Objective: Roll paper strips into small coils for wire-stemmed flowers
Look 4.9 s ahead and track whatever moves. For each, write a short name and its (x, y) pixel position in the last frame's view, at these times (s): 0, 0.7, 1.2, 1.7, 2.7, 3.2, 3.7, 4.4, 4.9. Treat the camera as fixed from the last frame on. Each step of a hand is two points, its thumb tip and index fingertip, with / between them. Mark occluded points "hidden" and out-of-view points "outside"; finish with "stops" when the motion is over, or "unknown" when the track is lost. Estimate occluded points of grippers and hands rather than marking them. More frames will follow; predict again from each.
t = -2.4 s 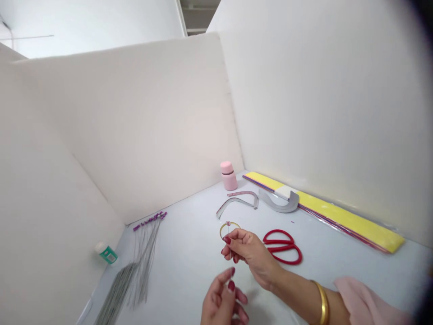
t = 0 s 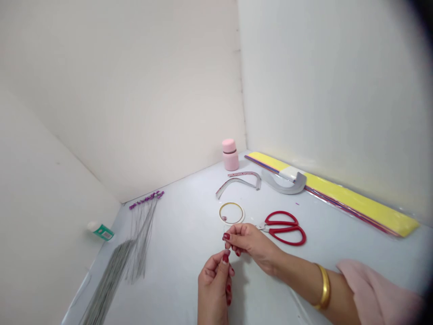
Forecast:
thin wire stem with a small paper coil: (227, 250) (229, 250) (229, 250) (232, 250) (232, 250) (221, 245) (157, 242) (135, 225) (142, 221)
left hand: (228, 253)/(230, 254) (231, 255)/(234, 261) (231, 255)/(235, 260) (235, 257)/(237, 261) unknown
right hand: (224, 235)/(227, 240) (225, 238)/(226, 241) (225, 236)/(229, 242) (226, 230)/(231, 234) (228, 228)/(229, 232) (229, 222)/(229, 228) (224, 242)/(225, 246) unknown

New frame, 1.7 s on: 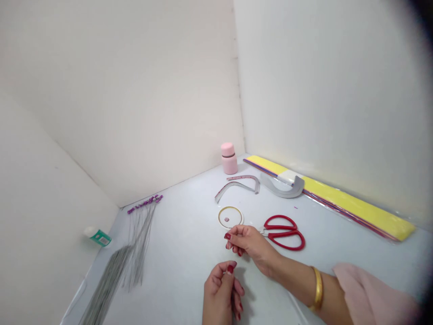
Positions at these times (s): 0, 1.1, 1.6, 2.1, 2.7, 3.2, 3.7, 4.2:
thin wire stem with a small paper coil: (231, 255) (231, 256) (220, 250) (155, 248) (133, 230) (140, 226) hidden hidden
red-handled scissors: (274, 233) (274, 233) (274, 233) (274, 233) (274, 233) (274, 233) (277, 231) (310, 211)
thin roll of white tape: (230, 218) (230, 218) (230, 218) (230, 218) (230, 218) (230, 218) (230, 218) (251, 218)
right hand: (225, 235)/(230, 239) (227, 232)/(228, 237) (228, 226)/(228, 232) (223, 247)/(224, 251) unknown

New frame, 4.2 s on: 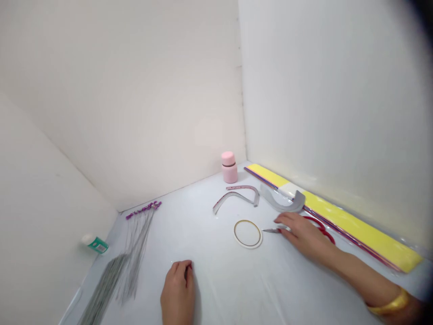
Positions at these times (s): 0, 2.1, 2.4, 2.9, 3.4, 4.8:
red-handled scissors: (310, 229) (291, 226) stops
bundle of patterned paper strips: (237, 194) (234, 196) (234, 194) (233, 195) (210, 249) (207, 249)
left hand: (188, 266)/(193, 265) (217, 266)/(226, 264) (220, 260)/(226, 262) (221, 258)/(225, 261) (210, 250)/(211, 262) (207, 255)/(211, 260)
right hand: (280, 226)/(274, 224) (243, 194)/(241, 196) (243, 195)/(243, 192) (236, 198)/(236, 197) (216, 265)/(220, 258) (213, 263)/(217, 258)

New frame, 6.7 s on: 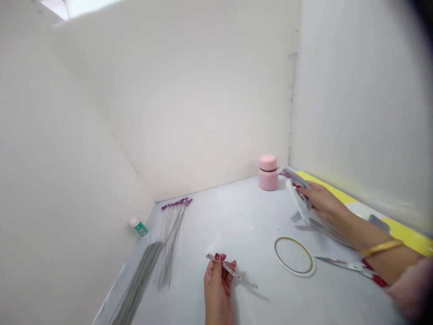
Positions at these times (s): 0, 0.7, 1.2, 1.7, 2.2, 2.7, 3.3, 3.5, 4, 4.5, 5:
bundle of patterned paper strips: (277, 215) (284, 198) stops
single white patterned paper strip: (231, 270) (227, 264) (231, 264) (247, 260) (255, 273) (260, 269) (261, 273) (262, 273) (250, 275) (249, 268) (250, 286)
left hand: (222, 256)/(223, 259) (225, 258)/(229, 260) (227, 263)/(229, 259) (250, 295)/(257, 301) (245, 281)/(254, 270) (251, 283)/(258, 269) (259, 280)/(262, 280) (267, 281)/(270, 280) (245, 269)/(247, 274) (238, 265)/(237, 270) (245, 272)/(245, 277)

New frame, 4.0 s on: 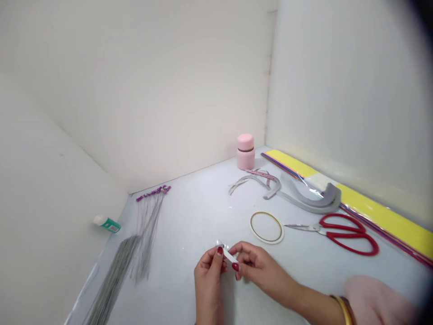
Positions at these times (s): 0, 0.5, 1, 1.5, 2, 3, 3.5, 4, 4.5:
single white patterned paper strip: (227, 255) (226, 249) (227, 264) (241, 271) (248, 246) (227, 260) (229, 256) (230, 253) (234, 255)
left hand: (222, 250)/(224, 253) (216, 247)/(215, 252) (222, 252)/(223, 257) (236, 258)/(239, 267) (243, 264)/(245, 270) (230, 265)/(232, 277) (232, 267)/(235, 270) (230, 265)/(230, 267) (231, 270)/(236, 283)
right hand: (233, 262)/(231, 257) (241, 244)/(241, 249) (224, 269)/(234, 277) (232, 258)/(233, 254) (258, 217)/(252, 221) (228, 259)/(232, 263) (231, 263)/(233, 263) (231, 263)/(235, 264) (233, 251)/(238, 261)

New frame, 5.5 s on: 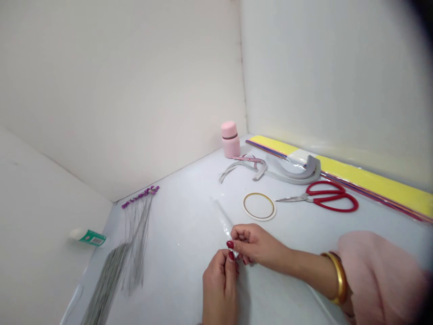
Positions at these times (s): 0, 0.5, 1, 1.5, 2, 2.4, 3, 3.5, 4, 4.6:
left hand: (231, 253)/(240, 266) (233, 254)/(238, 262) (236, 254)/(242, 265) (233, 261)/(241, 262) (232, 251)/(231, 263) (232, 257)/(236, 264) (232, 252)/(231, 262) (235, 255)/(237, 265) (231, 250)/(229, 261) (231, 251)/(233, 258)
right hand: (227, 242)/(236, 246) (228, 243)/(238, 248) (229, 239)/(239, 247) (228, 238)/(237, 244) (233, 239)/(243, 251) (229, 239)/(240, 249) (231, 240)/(245, 250) (229, 235)/(241, 249) (229, 241)/(239, 252) (229, 240)/(239, 248)

